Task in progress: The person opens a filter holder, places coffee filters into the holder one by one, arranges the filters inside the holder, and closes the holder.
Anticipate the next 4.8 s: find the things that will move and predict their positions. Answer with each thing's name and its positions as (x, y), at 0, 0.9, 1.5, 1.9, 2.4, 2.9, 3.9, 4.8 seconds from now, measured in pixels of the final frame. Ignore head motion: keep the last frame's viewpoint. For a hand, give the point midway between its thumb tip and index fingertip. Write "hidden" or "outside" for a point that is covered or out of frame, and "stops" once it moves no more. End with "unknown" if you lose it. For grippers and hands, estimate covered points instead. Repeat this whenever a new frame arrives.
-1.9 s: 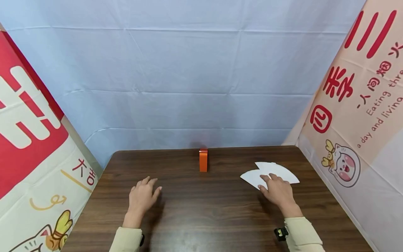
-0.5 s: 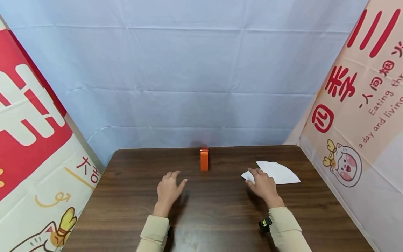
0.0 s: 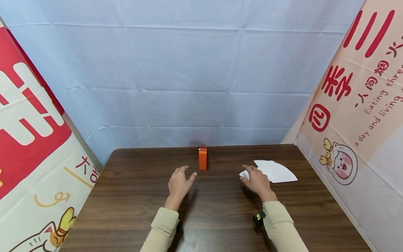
left hand: (197, 170) (205, 162) (207, 157) (207, 157) (208, 156) (208, 158) (206, 154) (204, 164)
right hand: (247, 171) (240, 166) (237, 163) (235, 162) (231, 162) (232, 164) (228, 156) (227, 163)

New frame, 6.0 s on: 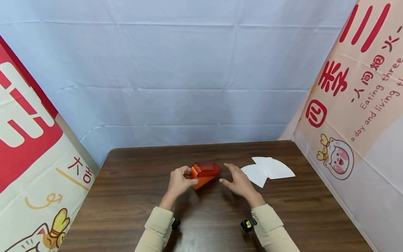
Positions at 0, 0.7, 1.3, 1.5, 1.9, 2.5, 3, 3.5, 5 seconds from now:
orange filter holder with translucent hinged lid: (205, 174) (206, 186) (205, 192) (204, 192) (203, 193) stops
left hand: (200, 177) (201, 186) (198, 192) (197, 192) (197, 193) (197, 193) (197, 193) (194, 192) (192, 191)
right hand: (227, 172) (224, 180) (217, 189) (214, 190) (212, 192) (213, 192) (212, 192) (213, 191) (223, 190)

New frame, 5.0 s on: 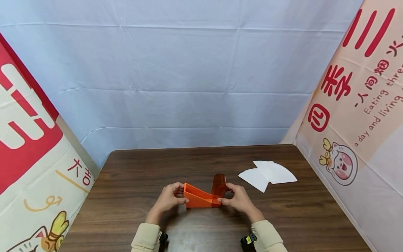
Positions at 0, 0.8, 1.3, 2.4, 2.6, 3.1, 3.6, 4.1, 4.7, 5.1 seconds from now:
left hand: (193, 195) (192, 193) (191, 191) (191, 183) (191, 182) (191, 183) (191, 181) stops
right hand: (224, 194) (229, 194) (231, 192) (238, 194) (245, 191) (252, 188) (258, 185) (269, 183) (277, 179) (282, 174)

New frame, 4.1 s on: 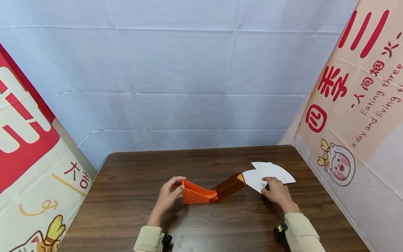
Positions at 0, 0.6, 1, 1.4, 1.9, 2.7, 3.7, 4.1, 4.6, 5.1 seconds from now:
white paper coffee filter: (278, 173) (278, 173) (274, 173) (273, 174) (274, 174) (270, 174) (272, 170) (272, 169) (265, 165) (255, 165)
right hand: (267, 185) (275, 180) (280, 175) (284, 174) (288, 178) (290, 175) (291, 173) (292, 173) (287, 170) (276, 168)

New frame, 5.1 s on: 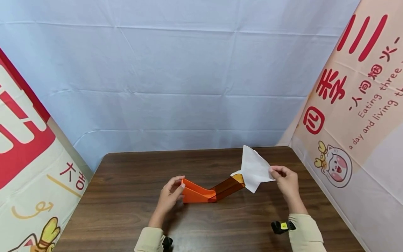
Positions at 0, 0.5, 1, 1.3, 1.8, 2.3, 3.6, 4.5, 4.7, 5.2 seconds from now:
white paper coffee filter: (254, 166) (243, 164) (234, 162) (232, 161) (218, 168) (212, 172) (201, 182) (199, 185) stops
right hand: (275, 169) (265, 168) (257, 167) (253, 166) (242, 169) (235, 172) (220, 179) (219, 184) (218, 185) (216, 187)

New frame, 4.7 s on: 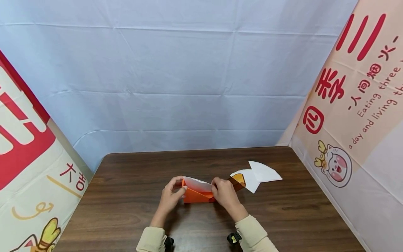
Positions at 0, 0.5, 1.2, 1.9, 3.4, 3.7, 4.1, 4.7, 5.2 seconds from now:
right hand: (217, 185) (215, 187) (213, 189) (211, 189) (231, 176) (238, 174) (246, 173) (255, 174) (261, 175)

